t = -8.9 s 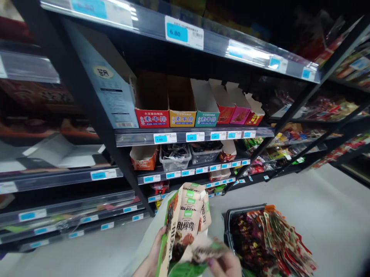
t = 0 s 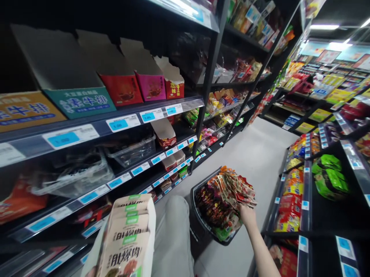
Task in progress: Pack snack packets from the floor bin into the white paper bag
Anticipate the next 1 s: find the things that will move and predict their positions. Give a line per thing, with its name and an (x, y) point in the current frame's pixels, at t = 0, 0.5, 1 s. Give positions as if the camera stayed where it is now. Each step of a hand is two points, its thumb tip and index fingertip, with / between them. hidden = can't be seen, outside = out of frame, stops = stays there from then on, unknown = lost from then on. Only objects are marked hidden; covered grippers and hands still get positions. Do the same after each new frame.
right hand: (241, 208)/(239, 208) (236, 207)/(233, 205) (215, 225)/(212, 220)

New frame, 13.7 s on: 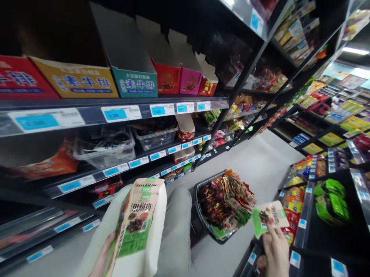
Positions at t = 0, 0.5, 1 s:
white paper bag with snack packets: (139, 227) (138, 224) (149, 221)
left hand: (124, 228)/(126, 222) (121, 230)/(123, 229) (133, 223)/(129, 230)

